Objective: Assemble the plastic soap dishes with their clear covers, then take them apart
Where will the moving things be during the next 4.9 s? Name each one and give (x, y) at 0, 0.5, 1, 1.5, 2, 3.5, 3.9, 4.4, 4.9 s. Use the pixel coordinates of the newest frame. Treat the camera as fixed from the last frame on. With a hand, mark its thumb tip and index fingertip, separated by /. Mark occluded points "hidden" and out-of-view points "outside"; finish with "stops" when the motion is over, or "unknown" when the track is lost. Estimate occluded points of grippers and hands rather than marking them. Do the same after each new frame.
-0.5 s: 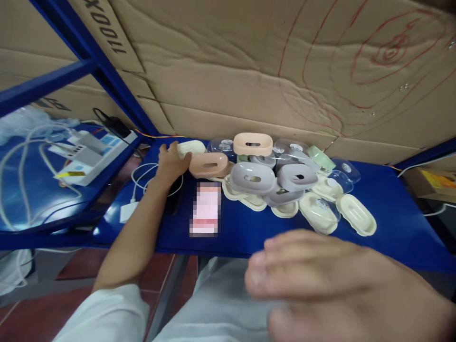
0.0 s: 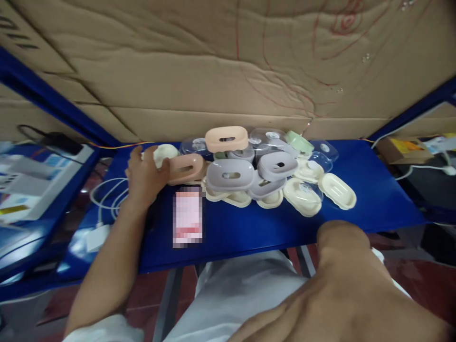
gray slotted soap tray: (230, 175) (230, 175) (244, 184) (225, 179) (247, 225) (260, 221) (260, 222) (260, 226) (262, 231)
clear soap dish cover: (305, 194) (305, 194) (305, 194) (305, 194) (305, 194) (306, 193) (311, 194) (260, 221) (263, 228)
left hand: (169, 161)/(156, 147) (180, 162)/(174, 146) (246, 223)/(256, 206) (226, 204)/(235, 190) (231, 248)/(241, 241) (249, 240)/(252, 235) (250, 240)/(252, 225) (253, 244)/(250, 218) (253, 245)/(254, 226)

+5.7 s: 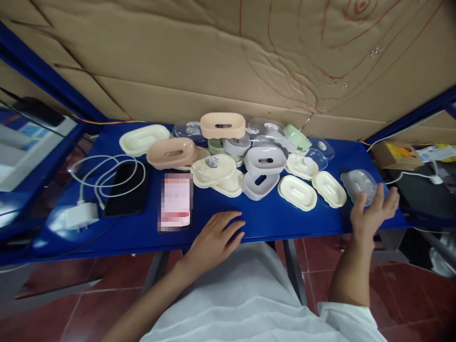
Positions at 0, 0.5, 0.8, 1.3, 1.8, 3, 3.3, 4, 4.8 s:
cream soap dish base: (297, 192) (287, 213) (251, 222) (250, 226) (244, 222) hidden hidden hidden hidden
gray slotted soap tray: (265, 160) (265, 160) (265, 160) (265, 163) (270, 215) (245, 221) (244, 219) (241, 223) (241, 225)
clear soap dish cover: (316, 160) (316, 160) (316, 160) (316, 160) (316, 160) (313, 163) (292, 191) (242, 218) (241, 219)
left hand: (240, 232)/(244, 225) (240, 235)/(246, 222) (245, 239)/(248, 229) (201, 211)/(206, 203) (233, 238)/(238, 224) (234, 238)/(240, 230) (236, 241)/(240, 225) (236, 241)/(235, 223) (232, 238)/(233, 222)
right hand: (353, 194)/(372, 186) (284, 233)/(276, 229) (259, 238)/(249, 232) (278, 189)/(269, 176) (277, 235)/(274, 229) (297, 174)/(301, 168) (324, 210)/(313, 207) (254, 243)/(251, 223) (251, 238)/(247, 216)

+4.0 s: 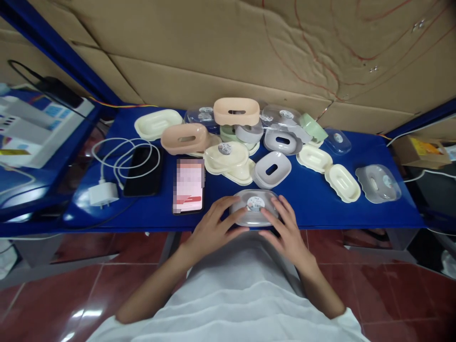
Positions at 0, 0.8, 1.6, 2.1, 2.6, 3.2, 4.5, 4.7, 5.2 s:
gray slotted soap tray: (254, 210) (253, 211) (380, 145) (362, 142) (365, 146) stops
clear soap dish cover: (254, 205) (253, 206) (379, 140) (362, 138) (366, 143) stops
gray slotted soap tray: (271, 170) (271, 170) (271, 170) (271, 170) (279, 185) (251, 196) (250, 209) stops
clear soap dish cover: (225, 153) (225, 153) (225, 153) (225, 153) (225, 153) (225, 153) (249, 206) stops
left hand: (246, 227)/(246, 210) (242, 224)/(244, 209) (244, 223)/(249, 210) (244, 219)/(248, 210) (246, 203)/(254, 194) (239, 214)/(244, 202) (241, 224)/(241, 194) (240, 224)/(241, 197) (240, 225)/(243, 204)
right hand: (263, 231)/(262, 211) (260, 226)/(258, 204) (366, 149)/(395, 141) (350, 147)/(356, 138) (276, 201)/(272, 190) (252, 217)/(238, 209) (264, 225)/(256, 211) (264, 226)/(252, 213) (265, 229)/(253, 219)

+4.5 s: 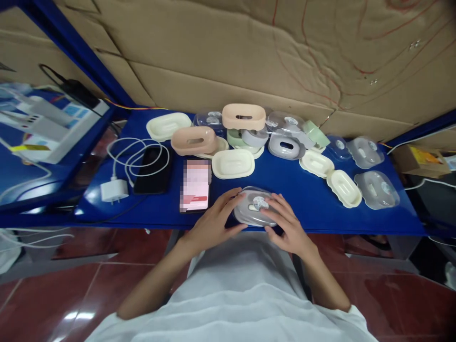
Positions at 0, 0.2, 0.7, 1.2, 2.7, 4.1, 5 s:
gray slotted soap tray: (255, 209) (255, 209) (256, 211) (255, 211) (256, 210) hidden (401, 189)
clear soap dish cover: (257, 204) (257, 206) (258, 207) (257, 207) (258, 206) hidden (404, 187)
cream soap dish base: (233, 163) (233, 163) (233, 163) (233, 163) (233, 163) (233, 163) (253, 183)
left hand: (245, 224)/(246, 194) (244, 224)/(247, 198) (244, 225)/(248, 204) (244, 226)/(247, 205) (245, 224)/(247, 202) (244, 217)/(249, 206) (248, 198)/(253, 196)
right hand: (267, 226)/(260, 211) (267, 227)/(256, 214) (269, 230)/(257, 220) (262, 228)/(255, 210) (258, 229)/(253, 211) unknown

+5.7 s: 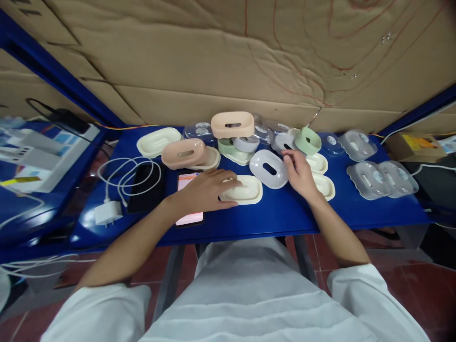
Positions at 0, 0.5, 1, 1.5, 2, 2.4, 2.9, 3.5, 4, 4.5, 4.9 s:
gray slotted soap tray: (269, 168) (263, 166) (240, 178) (239, 183) (240, 182) (239, 185) (237, 182) (232, 182) (233, 183) (236, 183) (361, 169)
clear soap dish cover: (280, 131) (280, 131) (280, 131) (280, 131) (286, 128) (242, 182) (233, 178) (228, 179) (229, 180) (233, 180) (363, 165)
left hand: (235, 199)/(238, 185) (233, 199)/(239, 184) (229, 194)/(231, 188) (232, 196)/(228, 191) (232, 195)/(231, 191) (232, 198)/(241, 169) (231, 195)/(241, 173) (231, 192)/(238, 168) (228, 192)/(238, 171) (230, 195)/(241, 172) (231, 193)/(237, 183)
right hand: (285, 157)/(280, 154) (263, 180)/(259, 174) (248, 197)/(237, 189) (264, 168)/(256, 154) (289, 124)/(285, 122) (262, 178)/(255, 176) (249, 201)/(238, 177) (248, 192)/(236, 176) (248, 198)/(235, 178) (249, 200)/(240, 176) (346, 188)/(381, 167)

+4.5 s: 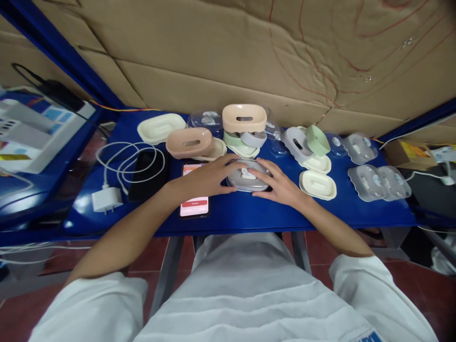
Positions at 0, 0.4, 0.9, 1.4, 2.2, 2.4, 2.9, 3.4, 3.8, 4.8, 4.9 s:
gray slotted soap tray: (248, 177) (370, 172) (401, 215) (399, 212) (394, 207) stops
clear soap dish cover: (249, 173) (372, 168) (403, 212) (401, 210) (397, 205) stops
cream soap dish base: (318, 184) (318, 184) (318, 184) (318, 184) (254, 190) (253, 188) (253, 187) (255, 186) (252, 189) (255, 191) (255, 193)
green slotted soap tray: (318, 141) (318, 141) (318, 141) (318, 141) (317, 139) (316, 136) (259, 174) (255, 173) (253, 177) (254, 178) (255, 180)
clear soap dish cover: (272, 126) (272, 126) (272, 126) (272, 126) (272, 126) (272, 126) (272, 126) (272, 126) (272, 126) (276, 140) (275, 143)
left hand: (236, 189)/(249, 167) (239, 186)/(244, 178) (239, 188)/(241, 181) (238, 190)/(241, 184) (240, 200)/(246, 190) (239, 203)/(243, 186) (234, 184)/(244, 172) (240, 185)/(242, 180) (238, 190)/(239, 185) stops
right hand: (254, 195)/(249, 170) (349, 189)/(384, 172) (376, 215)/(411, 215) unknown

